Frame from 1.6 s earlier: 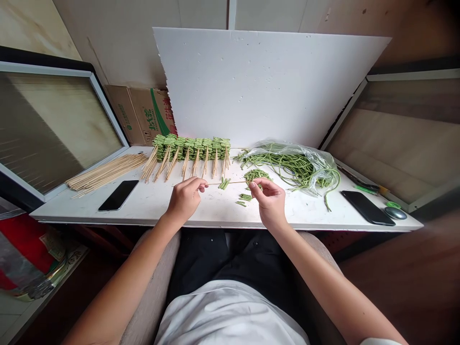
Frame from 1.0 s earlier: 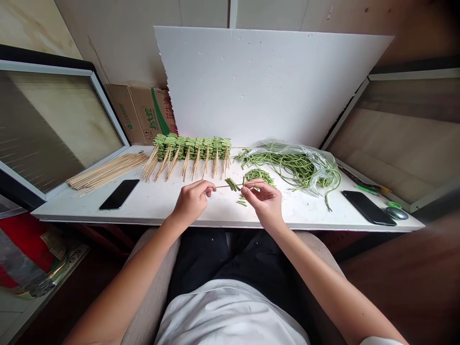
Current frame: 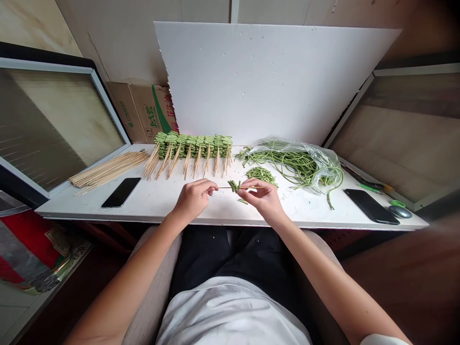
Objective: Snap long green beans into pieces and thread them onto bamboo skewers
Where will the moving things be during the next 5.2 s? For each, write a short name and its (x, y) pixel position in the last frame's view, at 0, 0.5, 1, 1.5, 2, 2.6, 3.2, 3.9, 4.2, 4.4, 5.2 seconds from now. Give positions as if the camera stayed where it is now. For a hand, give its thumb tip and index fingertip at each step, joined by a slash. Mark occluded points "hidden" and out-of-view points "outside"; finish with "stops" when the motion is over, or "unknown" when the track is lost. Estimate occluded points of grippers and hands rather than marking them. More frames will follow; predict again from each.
bamboo skewer with green bean pieces: (231, 187) (229, 183) (225, 181) (224, 180) (224, 176) (229, 177) stops
short green bean piece: (239, 186) (235, 182) (230, 180) (229, 179) hidden hidden hidden hidden hidden hidden hidden
short green bean piece: hidden hidden hidden (247, 194) (255, 180) (249, 175) (249, 176) stops
left hand: (200, 193)/(217, 192) (197, 188)/(213, 186) (196, 186)/(209, 184) (197, 184)/(208, 183) (199, 180)/(207, 180) (201, 184)/(212, 183) (202, 183)/(212, 184) (198, 187)/(211, 186) stops
right hand: (239, 192)/(241, 189) (248, 189)/(244, 185) (251, 191)/(248, 192) (248, 192)/(247, 194) (258, 176)/(254, 177) (260, 175)/(255, 174) (258, 175)/(255, 175) (257, 175)/(255, 176) (255, 176)/(254, 177) stops

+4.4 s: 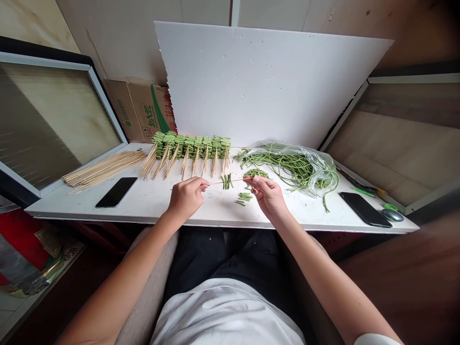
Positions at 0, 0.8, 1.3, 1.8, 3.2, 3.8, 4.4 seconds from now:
short green bean piece: (246, 178) (248, 180) (248, 181) (245, 184) (235, 186) (236, 187) hidden
left hand: (195, 189)/(208, 188) (194, 189)/(207, 186) (195, 189)/(208, 187) (197, 192)/(211, 191) (200, 192)/(212, 190) (208, 192)/(215, 192) (206, 187)/(210, 190)
right hand: (253, 178)/(252, 179) (251, 180)/(252, 179) (251, 180)/(251, 180) (245, 185)/(246, 186) (237, 191)/(236, 187) (236, 190)/(237, 188) (264, 180)/(263, 178)

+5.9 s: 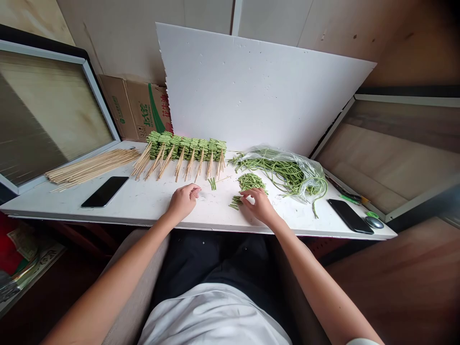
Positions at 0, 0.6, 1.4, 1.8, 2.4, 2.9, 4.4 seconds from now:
bamboo skewer with green bean pieces: (213, 184) (214, 185) (220, 184) (227, 185) (230, 187) stops
short green bean piece: hidden hidden (251, 183) (263, 177) (258, 178) (256, 179) (249, 184)
left hand: (196, 191)/(200, 191) (198, 191)/(202, 192) (205, 190)/(208, 191) (210, 191)/(211, 193) (214, 193)/(215, 196) stops
right hand: (240, 199)/(239, 197) (236, 203)/(229, 202) (253, 184)/(251, 181) (263, 179)/(265, 175) (259, 180)/(262, 178) (257, 182)/(260, 179) (259, 180)/(255, 178)

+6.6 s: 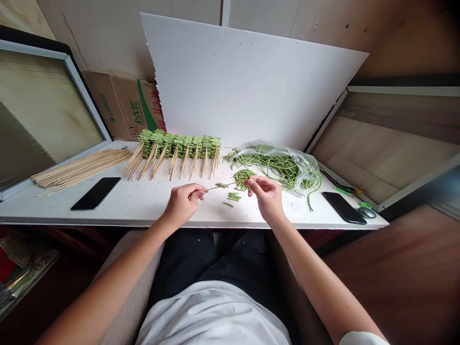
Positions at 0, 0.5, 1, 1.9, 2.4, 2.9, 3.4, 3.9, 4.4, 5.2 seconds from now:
short green bean piece: (247, 182) (245, 184) (243, 185) (230, 192) (223, 182) hidden hidden hidden hidden hidden
short green bean piece: hidden hidden hidden hidden hidden (231, 196) (243, 182) (237, 182) stops
left hand: (200, 190)/(207, 193) (196, 191)/(205, 193) (196, 193)/(206, 196) (201, 194)/(211, 195) (201, 190)/(206, 190) (197, 187)/(202, 187) (195, 187)/(202, 187) (195, 188)/(203, 189) (197, 188)/(203, 189) (189, 194)/(203, 192)
right hand: (248, 180)/(248, 179) (245, 183)/(246, 182) (243, 184)/(243, 186) (230, 194)/(232, 194) (232, 194)/(229, 191) (233, 195)/(233, 198) (249, 179)/(244, 180) (247, 180)/(243, 180) (246, 180)/(243, 181) (245, 182)/(243, 184)

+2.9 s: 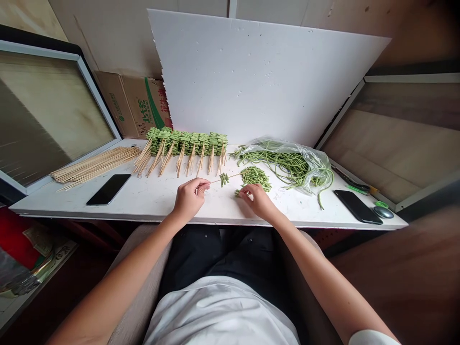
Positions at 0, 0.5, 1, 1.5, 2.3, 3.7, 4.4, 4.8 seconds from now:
short green bean piece: (238, 194) (251, 180) (244, 179) (244, 180) (244, 181) stops
left hand: (205, 184)/(209, 184) (203, 184)/(209, 184) (203, 185)/(210, 186) (204, 186)/(211, 187) (197, 191)/(210, 189) stops
right hand: (240, 193)/(240, 195) (257, 176)/(252, 177) (255, 177)/(251, 178) (255, 178)/(251, 178) (253, 180)/(251, 181) (250, 182)/(249, 185) stops

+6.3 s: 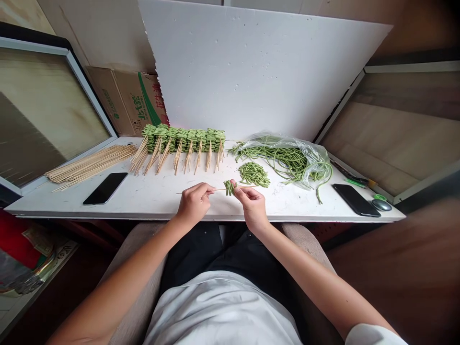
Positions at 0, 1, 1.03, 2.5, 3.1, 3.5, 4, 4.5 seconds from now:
bamboo skewer with green bean pieces: (228, 188) (226, 184) (226, 184) (217, 177) (219, 179) (224, 178) stops
left hand: (201, 193)/(214, 194) (205, 189)/(212, 190) (206, 189)/(212, 191) (200, 185)/(204, 185) (202, 186)/(206, 186) stops
right hand: (236, 188)/(237, 192) (235, 183)/(233, 185) (233, 185)/(233, 187) (247, 184)/(245, 184) (249, 176)/(249, 175) stops

